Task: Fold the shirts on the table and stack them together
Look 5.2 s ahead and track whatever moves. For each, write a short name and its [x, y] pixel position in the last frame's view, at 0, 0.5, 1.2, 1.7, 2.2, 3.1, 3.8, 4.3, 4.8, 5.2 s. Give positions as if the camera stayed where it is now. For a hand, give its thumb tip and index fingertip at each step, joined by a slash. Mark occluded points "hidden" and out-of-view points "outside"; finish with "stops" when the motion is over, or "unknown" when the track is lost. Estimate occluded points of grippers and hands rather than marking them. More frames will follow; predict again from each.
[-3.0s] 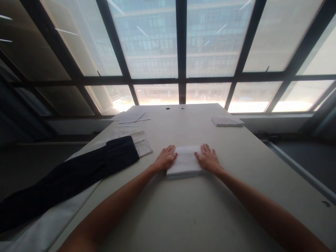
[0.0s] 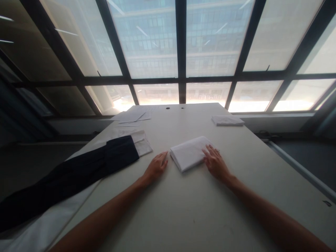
folded white shirt: [191, 153] [194, 152] [195, 150] [197, 148] [234, 119] [228, 116] stops
left hand: [167, 161]/[169, 153] [168, 155]/[169, 149] [179, 148]/[180, 145] [178, 145]/[180, 145] [178, 147]/[179, 146] [179, 150]/[181, 148] [179, 150]/[181, 150] [181, 150]/[183, 150] stops
right hand: [206, 158]/[201, 150] [203, 160]/[201, 163] [205, 148]/[204, 147] [207, 147]/[207, 144] [238, 122]/[240, 119] [232, 118]/[232, 115] [214, 122]/[216, 118] [212, 130]/[214, 125] [203, 139]/[204, 134] [192, 152]/[191, 145]

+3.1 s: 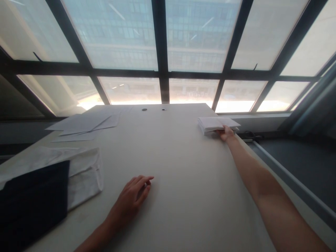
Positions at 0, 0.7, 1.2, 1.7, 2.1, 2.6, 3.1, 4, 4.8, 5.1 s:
navy button-up shirt: [32, 202] [32, 202] [32, 202] [32, 202] [32, 202] [32, 202] [32, 202] outside [101, 208] [125, 201]
left hand: [149, 187]/[154, 180] [150, 186]/[155, 183] [152, 188]/[157, 183] [153, 189]/[157, 184] [154, 190]/[158, 184] [153, 192]/[157, 187] [129, 191]/[132, 181] outside/[14, 184] [189, 227]/[183, 199] [189, 243]/[197, 227]
right hand: [222, 125]/[223, 122] [202, 132]/[204, 125] [200, 143]/[202, 135] [187, 158]/[189, 150] [172, 183]/[171, 169] [161, 202]/[154, 185] [162, 199]/[156, 187] [161, 197]/[154, 187] [167, 180]/[167, 168] [187, 177]/[184, 167]

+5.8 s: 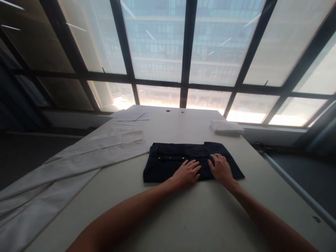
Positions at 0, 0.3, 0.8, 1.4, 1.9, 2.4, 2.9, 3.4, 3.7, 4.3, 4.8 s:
navy button-up shirt: [192, 160] [191, 160] [197, 159] [195, 158] [204, 158] [201, 158] [202, 158] [202, 157] [201, 158] [201, 157] [208, 162]
left hand: [200, 175]/[203, 166] [199, 180]/[202, 166] [176, 155]/[177, 146] [171, 150]/[169, 145] [171, 151]/[170, 145] unknown
right hand: [210, 160]/[210, 154] [204, 167]/[204, 158] [218, 162]/[215, 154] [228, 158]/[224, 153] [253, 151]/[251, 146] [236, 154]/[238, 149] [233, 150]/[234, 147] [244, 152]/[244, 151] [248, 146]/[246, 142] [229, 149]/[230, 145] [247, 153]/[251, 151]

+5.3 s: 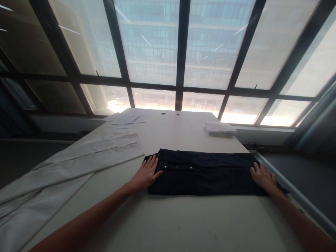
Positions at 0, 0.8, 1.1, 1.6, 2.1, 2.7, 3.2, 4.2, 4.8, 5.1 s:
navy button-up shirt: [207, 174] [207, 175] [206, 174] [203, 170] [204, 170] [205, 171] [204, 170] [202, 169] stops
left hand: [161, 171]/[157, 159] [159, 158]/[165, 150] [165, 158]/[171, 156] [171, 140]/[172, 137] [188, 150]/[189, 143] [187, 138]/[189, 132] [188, 140]/[185, 135] [190, 154]/[191, 147] [170, 173]/[170, 168] [169, 180]/[170, 175]
right hand: [252, 167]/[255, 163] [245, 169]/[238, 165] [248, 165]/[243, 163] [235, 141]/[235, 137] [218, 147]/[222, 144] [219, 147]/[222, 144] [218, 147]/[221, 144] [237, 148]/[239, 146] [236, 166]/[236, 165] [241, 174]/[239, 170]

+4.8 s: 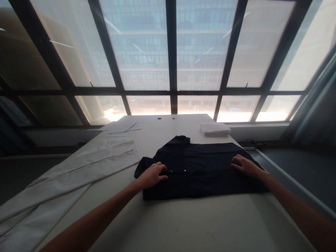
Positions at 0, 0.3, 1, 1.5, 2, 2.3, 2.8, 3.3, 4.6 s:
navy button-up shirt: [197, 169] [198, 171] [197, 161] [192, 154] [192, 155] [194, 159] [195, 165] [197, 166] [197, 172]
left hand: [167, 178]/[167, 173] [166, 185]/[168, 180] [164, 168]/[165, 168] [162, 159]/[163, 159] [161, 160]/[161, 160] [157, 180]/[157, 181] [172, 184]/[175, 172] [177, 179]/[182, 175] [188, 218]/[199, 200]
right hand: [232, 165]/[232, 163] [237, 172]/[236, 169] [225, 165]/[222, 157] [217, 158]/[215, 154] [224, 162]/[222, 161] [243, 180]/[236, 178] [215, 171]/[212, 163] [212, 180]/[213, 166] [208, 172]/[206, 165]

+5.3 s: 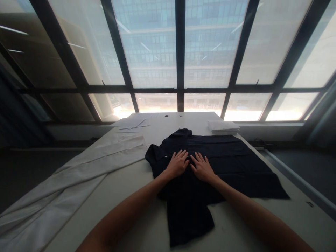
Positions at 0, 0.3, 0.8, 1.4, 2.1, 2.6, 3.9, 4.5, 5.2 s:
left hand: [189, 162]/[189, 154] [187, 164]/[188, 155] [188, 163]/[188, 155] [187, 163]/[188, 155] [197, 176]/[200, 166] [197, 201]/[207, 185] [193, 196]/[201, 183] unknown
right hand: [190, 165]/[191, 155] [191, 163]/[193, 153] [243, 161]/[247, 155] [245, 160]/[246, 152] [237, 165]/[236, 158] [238, 164]/[237, 158] [240, 164]/[239, 158] [240, 164]/[240, 158] [238, 160]/[239, 153]

